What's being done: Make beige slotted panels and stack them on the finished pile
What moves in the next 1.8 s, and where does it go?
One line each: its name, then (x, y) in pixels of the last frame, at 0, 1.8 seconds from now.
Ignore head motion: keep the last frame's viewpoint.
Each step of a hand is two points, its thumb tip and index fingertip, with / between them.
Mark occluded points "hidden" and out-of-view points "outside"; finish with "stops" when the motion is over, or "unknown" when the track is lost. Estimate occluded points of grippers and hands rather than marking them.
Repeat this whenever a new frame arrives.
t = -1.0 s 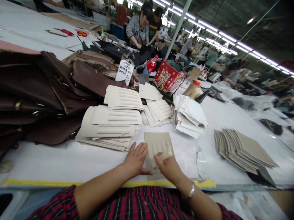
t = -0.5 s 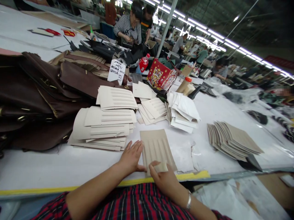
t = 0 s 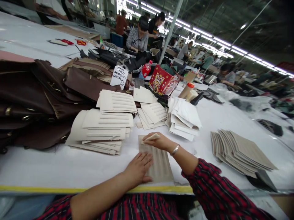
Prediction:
left hand: (153, 181)/(154, 161) (167, 161)/(175, 154)

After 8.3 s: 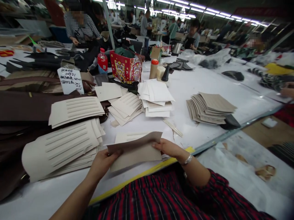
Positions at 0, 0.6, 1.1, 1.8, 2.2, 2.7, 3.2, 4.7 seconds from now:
beige adhesive cover sheet: (135, 152) (136, 144) stops
left hand: (121, 152)/(121, 152) (124, 149)/(121, 148) (125, 149)/(122, 147) (124, 151)/(122, 146) (121, 153)/(120, 147) (121, 153)/(119, 147) (123, 151)/(121, 139) (155, 151)/(155, 150)
right hand: (152, 147)/(149, 148) (156, 151)/(157, 149) (157, 150)/(157, 148) (156, 150)/(157, 149) (156, 150)/(157, 150) (155, 150)/(157, 150) (156, 150)/(157, 149) (154, 133)/(154, 132)

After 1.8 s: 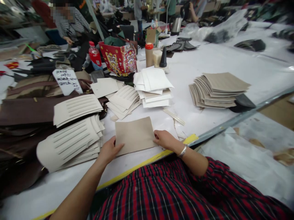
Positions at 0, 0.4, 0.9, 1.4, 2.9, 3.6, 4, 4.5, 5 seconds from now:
left hand: (124, 143)/(122, 139) (121, 145)/(120, 139) (121, 145)/(120, 140) (122, 143)/(119, 132) (154, 141)/(154, 140) (128, 151)/(135, 144) (129, 160)/(135, 151) (136, 148)/(133, 145) (136, 139)/(134, 135)
right hand: (156, 140)/(156, 139) (155, 140)/(156, 140) (155, 140)/(157, 140) (155, 140)/(156, 139) (152, 123)/(153, 123) (151, 137)/(148, 136) (148, 153)/(141, 149) (145, 146)/(144, 142) (140, 138)/(140, 133)

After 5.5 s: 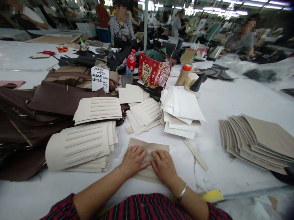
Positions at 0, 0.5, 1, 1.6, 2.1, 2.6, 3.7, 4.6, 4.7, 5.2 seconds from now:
flat cream creasing tool: (196, 155) (196, 155) (196, 155) (196, 155) (196, 155) (196, 155) (196, 155) (193, 150) (193, 147) (161, 157)
beige adhesive cover sheet: (148, 158) (149, 162) (146, 164) (141, 166) (143, 165) (149, 164) (144, 166) (143, 167) (143, 164) (137, 173)
left hand: (149, 163)/(146, 153) (147, 157)/(146, 146) (138, 150)/(137, 140) (137, 143)/(138, 144) (134, 141)/(137, 138) (145, 157)/(146, 146) (134, 195)/(134, 177) (160, 172)/(158, 156) (168, 179)/(167, 162) (146, 208)/(156, 194)
right hand: (153, 160)/(152, 154) (154, 155)/(155, 149) (153, 153)/(149, 148) (144, 155)/(139, 149) (143, 152)/(139, 147) (172, 157)/(164, 151) (164, 164)/(163, 153) (201, 158)/(197, 151) (201, 155)/(197, 150) (165, 155)/(159, 158)

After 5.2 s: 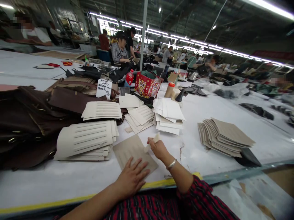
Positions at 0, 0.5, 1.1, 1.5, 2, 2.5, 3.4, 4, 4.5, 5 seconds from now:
flat cream creasing tool: (153, 142) (157, 152) (151, 144) (163, 158) (151, 140) (151, 140) (149, 157) (144, 148) (144, 147) (143, 146)
beige adhesive cover sheet: (135, 156) (133, 155) (143, 158) (144, 155) (145, 156) (146, 155) (142, 154) (141, 156) (142, 156) (143, 157)
left hand: (142, 182)/(150, 170) (141, 178)/(147, 166) (140, 178)/(140, 158) (145, 172)/(142, 155) (146, 172)/(143, 154) (137, 177)/(140, 154) (137, 177)/(135, 149) (137, 177)/(134, 147) (129, 161)/(132, 146) (125, 157)/(132, 144)
right hand: (156, 138)/(152, 144) (147, 152)/(149, 156) (146, 147)/(150, 151) (153, 152)/(155, 157) (149, 141)/(150, 145) (146, 144)/(148, 148) (141, 150)/(143, 155) (138, 148)/(139, 151) unknown

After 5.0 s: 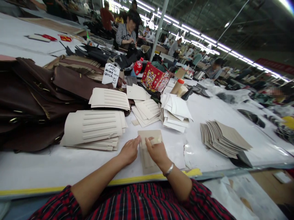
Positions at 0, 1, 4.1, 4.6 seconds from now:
flat cream creasing tool: (155, 141) (151, 131) hidden hidden
beige adhesive cover sheet: (152, 151) (155, 152) (243, 114) (243, 114)
cream slotted panel: (109, 98) (109, 98) (117, 96) hidden
left hand: (134, 150)/(141, 138) (148, 161)/(150, 152) (125, 101)/(129, 99) unknown
right hand: (147, 140)/(147, 144) (146, 135)/(144, 134) (189, 117)/(188, 111) (186, 111)/(185, 112)

